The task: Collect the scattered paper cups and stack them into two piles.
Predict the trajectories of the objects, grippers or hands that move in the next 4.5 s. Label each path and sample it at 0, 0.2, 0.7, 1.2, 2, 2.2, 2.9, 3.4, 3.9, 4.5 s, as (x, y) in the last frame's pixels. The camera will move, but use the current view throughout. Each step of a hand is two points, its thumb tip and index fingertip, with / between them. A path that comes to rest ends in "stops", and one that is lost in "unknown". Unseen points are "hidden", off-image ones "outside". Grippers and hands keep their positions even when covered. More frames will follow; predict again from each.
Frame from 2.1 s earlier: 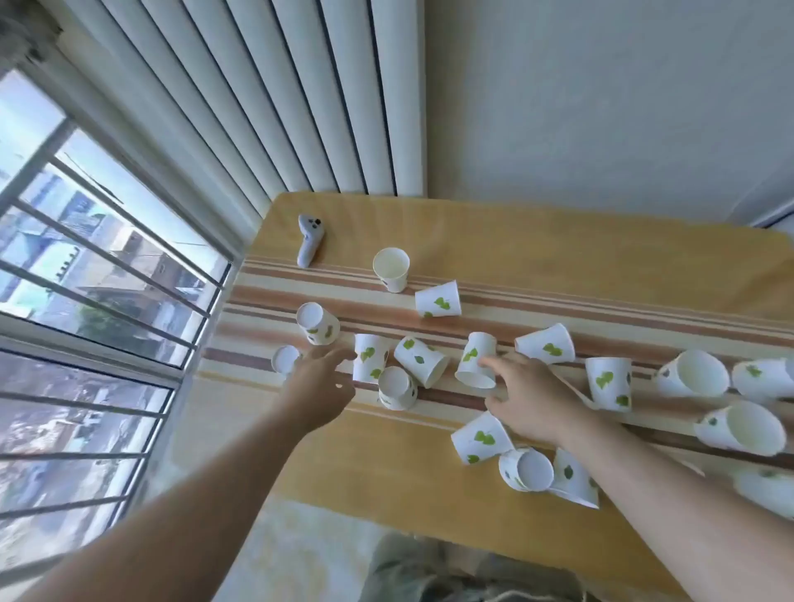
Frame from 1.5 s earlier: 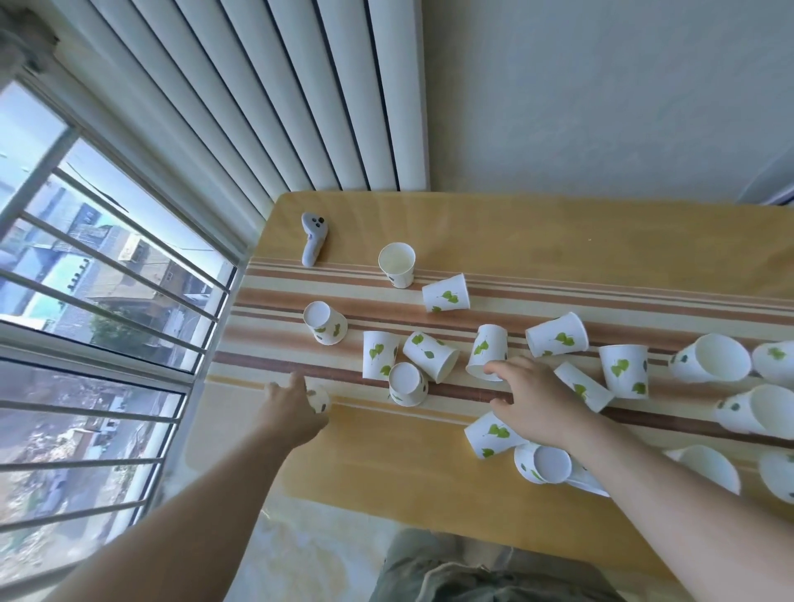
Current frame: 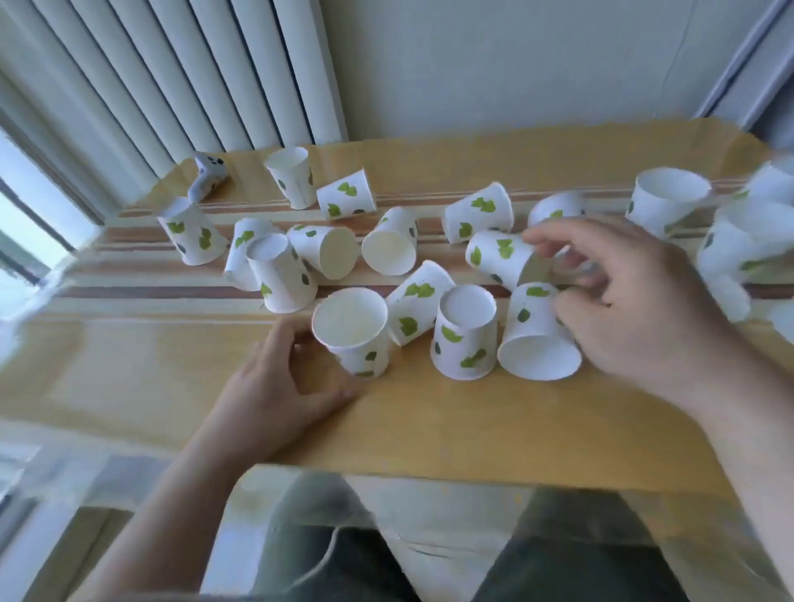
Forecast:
white paper cup with green leaves: (355, 331) (355, 331) (396, 333) (379, 324) (390, 339) (390, 338) (388, 337) (396, 339) (393, 342) (369, 326)
white paper cup with green leaves: (465, 331) (465, 331) (465, 331) (481, 320) (448, 280) (447, 277) (401, 318) (416, 322) hidden hidden
white paper cup with green leaves: (538, 333) (538, 333) (538, 333) (538, 333) (538, 333) (538, 333) (543, 333) (547, 329) (452, 313) (378, 293)
white paper cup with green leaves: (418, 302) (418, 302) (418, 302) (418, 302) (418, 302) (418, 302) (418, 302) (418, 302) (418, 302) (447, 296)
left hand: (357, 396)/(328, 329) (347, 436)/(317, 391) (418, 375)/(385, 310) (401, 360)/(380, 308) (419, 378)/(406, 312) (419, 378)/(400, 303) (420, 376)/(402, 308) (423, 378)/(396, 321) (420, 377)/(404, 314) (402, 348)/(364, 303)
right hand: (574, 296)/(521, 243) (591, 442)/(562, 405) (544, 378)/(538, 335) (471, 347)/(492, 289) (398, 335)/(432, 234) (398, 332)/(431, 244) (510, 352)/(523, 301) (530, 355)/(578, 291) (467, 333)/(467, 265) (449, 297)/(456, 284)

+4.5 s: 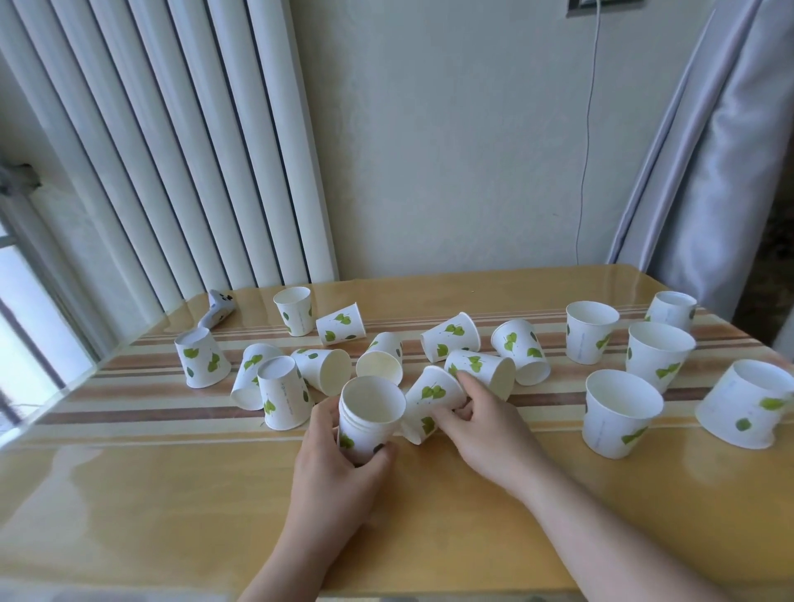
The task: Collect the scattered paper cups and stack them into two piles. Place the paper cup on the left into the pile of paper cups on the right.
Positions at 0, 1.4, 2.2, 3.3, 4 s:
white paper cup with green leaves: (363, 433) (417, 431) (412, 424) stops
white paper cup with green leaves: (431, 401) (419, 390) (410, 392) hidden hidden
white paper cup with green leaves: (284, 392) (284, 392) (284, 447) (409, 384) (408, 385)
white paper cup with green leaves: (252, 375) (252, 375) (252, 375) (265, 367) (313, 335)
left hand: (395, 450)/(363, 407) (342, 437)/(348, 388) (287, 486)/(293, 424) (270, 377)/(251, 347) (336, 348)/(288, 301)
right hand: (432, 402)/(437, 391) (401, 452)/(411, 401) (399, 456)/(404, 392) (400, 455)/(406, 399) (399, 455)/(404, 399)

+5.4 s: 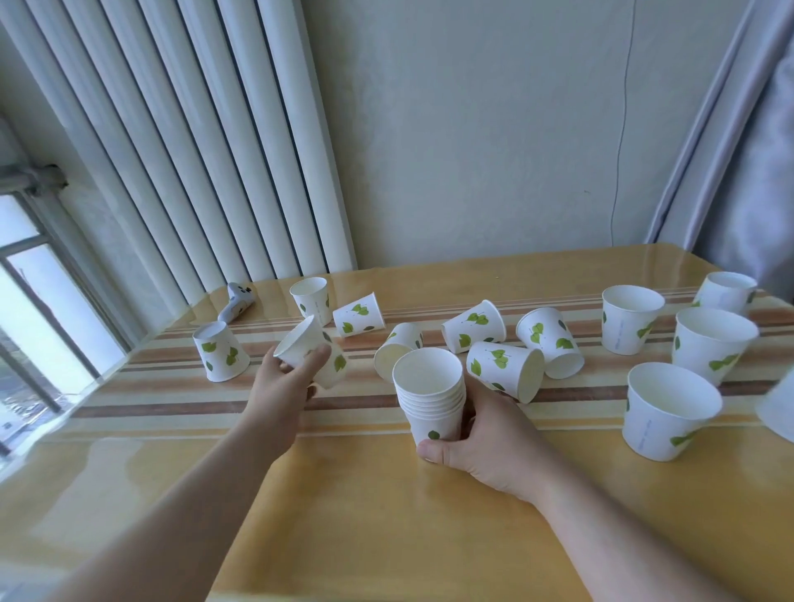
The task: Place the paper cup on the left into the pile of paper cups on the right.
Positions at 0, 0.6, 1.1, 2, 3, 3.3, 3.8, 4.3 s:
white paper cup with green leaves: (434, 417) (435, 422) (380, 413) (403, 398) (403, 392) (404, 395) (420, 379) (415, 384)
white paper cup with green leaves: (311, 351) (410, 358) (368, 363) (393, 355) hidden hidden hidden hidden
white paper cup with green leaves: (221, 351) (221, 351) (212, 346) (317, 384) (372, 306) (385, 325) (412, 326) (404, 331)
white paper cup with green leaves: (359, 315) (359, 315) (359, 315) (359, 315) (359, 315) (359, 315) (359, 315) (331, 313)
left hand: (333, 347)/(317, 341) (436, 393)/(405, 316) (235, 359)/(196, 326) (333, 410)/(325, 355) (383, 335)/(374, 314) (395, 363)/(384, 323) (375, 333)/(371, 280) (349, 317)/(308, 286)
right hand: (421, 450)/(428, 398) (418, 450)/(426, 394) (368, 443)/(377, 397) (387, 427)/(401, 384) (384, 418)/(398, 369) (385, 421)/(399, 371) (404, 398)/(423, 369) (399, 404)/(416, 366)

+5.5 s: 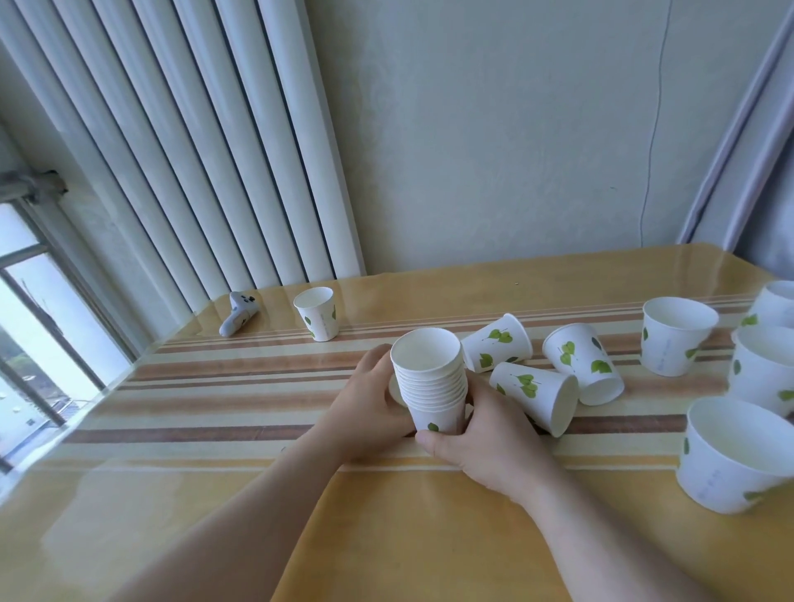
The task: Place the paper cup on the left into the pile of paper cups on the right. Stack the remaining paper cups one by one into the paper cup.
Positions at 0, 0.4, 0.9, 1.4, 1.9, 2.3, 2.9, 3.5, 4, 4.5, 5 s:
white paper cup with green leaves: (435, 411) (437, 413) (435, 413) (434, 411) (434, 412) (434, 412) (434, 412) (433, 412) (403, 420) (387, 413) (393, 416)
white paper cup with green leaves: (397, 387) (385, 364) (345, 375) (394, 302) (415, 332) (415, 347) (418, 350) hidden hidden hidden hidden
white paper cup with green leaves: (318, 313) (318, 313) (318, 313) (318, 313) (318, 313) (312, 304) (357, 285) (419, 340) (380, 358) (424, 366) (448, 376)
white paper cup with green leaves: (535, 395) (535, 395) (535, 395) (535, 395) (535, 395) (535, 395) (535, 395) (535, 395) (535, 395) (522, 396) (522, 370)
left hand: (429, 412)/(426, 351) (422, 386)/(383, 332) (369, 391)/(335, 340) (418, 324)/(380, 266) (348, 329)/(335, 313) (342, 309)/(282, 282) (368, 291)/(360, 276) (433, 413)/(396, 346) (424, 436)/(398, 389) (407, 443)/(388, 378) (394, 449)/(398, 378)
right hand: (419, 435)/(434, 392) (418, 438)/(433, 394) (416, 439)/(432, 391) (416, 436)/(432, 389) (417, 439)/(429, 388) (416, 439)/(430, 393) (416, 437)/(432, 388) (409, 442)/(428, 388) (421, 463)/(401, 408) (538, 436)/(532, 377) (538, 380)/(558, 338)

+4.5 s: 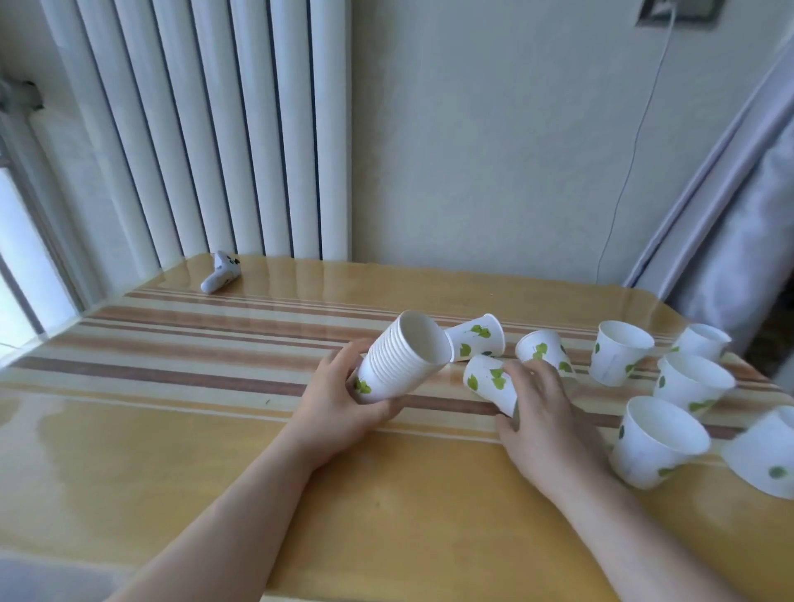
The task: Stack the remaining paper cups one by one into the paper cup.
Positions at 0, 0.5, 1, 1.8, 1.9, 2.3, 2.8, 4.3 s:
white paper cup with green leaves: (382, 376) (387, 379) (385, 381) (373, 360) (376, 365) (384, 375) (383, 372) (393, 379)
white paper cup with green leaves: (423, 339) (442, 350) hidden hidden hidden hidden hidden hidden
white paper cup with green leaves: (494, 382) (510, 351) (465, 353) (414, 308) (428, 321) hidden hidden hidden
white paper cup with green leaves: (475, 338) (475, 338) (475, 338) (474, 346) (495, 325) (470, 328) (442, 321) hidden
white paper cup with green leaves: (546, 353) (546, 353) (546, 353) (546, 353) (543, 352) (534, 352) (524, 351) (483, 313)
left hand: (398, 404)/(386, 346) (381, 410)/(398, 345) (382, 412)/(396, 347) (388, 390)/(380, 332) (390, 396)/(383, 334) (389, 407)/(397, 341) (394, 401)/(393, 337) (405, 407)/(400, 342)
right hand: (504, 416)/(507, 366) (527, 356)/(544, 328) (484, 342)/(487, 312) (487, 338)/(482, 347) (509, 321)/(511, 331) (471, 330)/(485, 331) (502, 348)/(522, 315) (464, 337)/(515, 289)

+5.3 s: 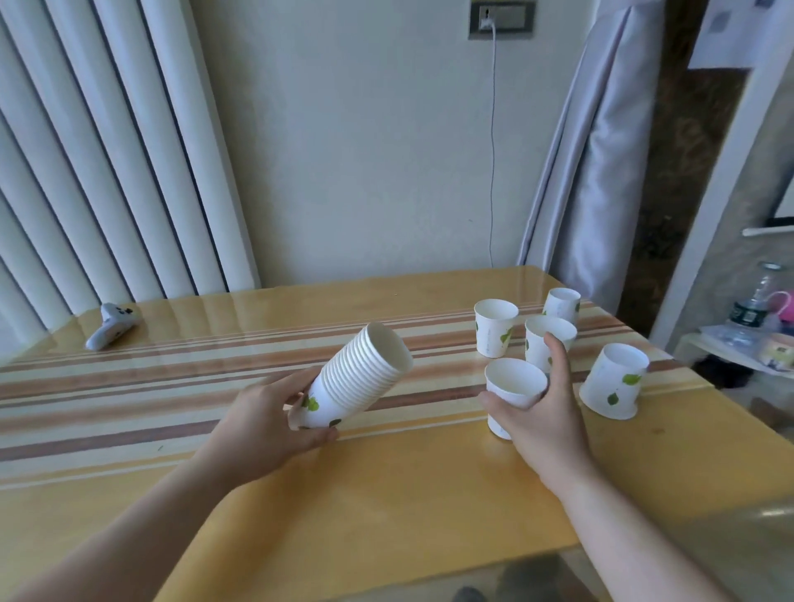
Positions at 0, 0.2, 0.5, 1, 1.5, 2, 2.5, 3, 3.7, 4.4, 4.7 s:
white paper cup with green leaves: (331, 398) (383, 387) (406, 388) (412, 392) (407, 389) (406, 390) (404, 390) (404, 389) (404, 389) (402, 388) (394, 383)
white paper cup with green leaves: (387, 348) (445, 342) (464, 342) hidden hidden hidden hidden hidden hidden hidden hidden
white paper cup with green leaves: (512, 396) (524, 381) (556, 365) (505, 340) (476, 337) (470, 337) hidden hidden hidden hidden hidden
white paper cup with green leaves: (614, 381) (614, 381) (614, 381) (614, 381) (608, 382) (577, 392) (508, 315) (475, 331) (471, 332) hidden hidden
white paper cup with green leaves: (547, 340) (547, 340) (547, 340) (547, 340) (547, 340) (547, 340) (547, 343) (547, 347) (558, 347) (493, 310) (437, 299)
left hand: (335, 437)/(337, 372) (392, 424)/(389, 356) (413, 418)/(407, 354) (417, 422)/(408, 356) (414, 418)/(403, 350) (412, 416)/(403, 351) (412, 417)/(403, 352) (413, 416)/(402, 351) (413, 418)/(403, 354) (414, 417)/(404, 353) (406, 407)/(393, 373)
right hand: (481, 396)/(535, 330) (498, 379)/(535, 346) (570, 347)/(556, 341) (485, 350)/(511, 312) (591, 375)/(605, 336) (570, 423)/(584, 361) (493, 337)/(512, 298) (548, 325)/(575, 296) (545, 352)/(579, 329) (481, 317)/(493, 278) (516, 300)/(519, 285)

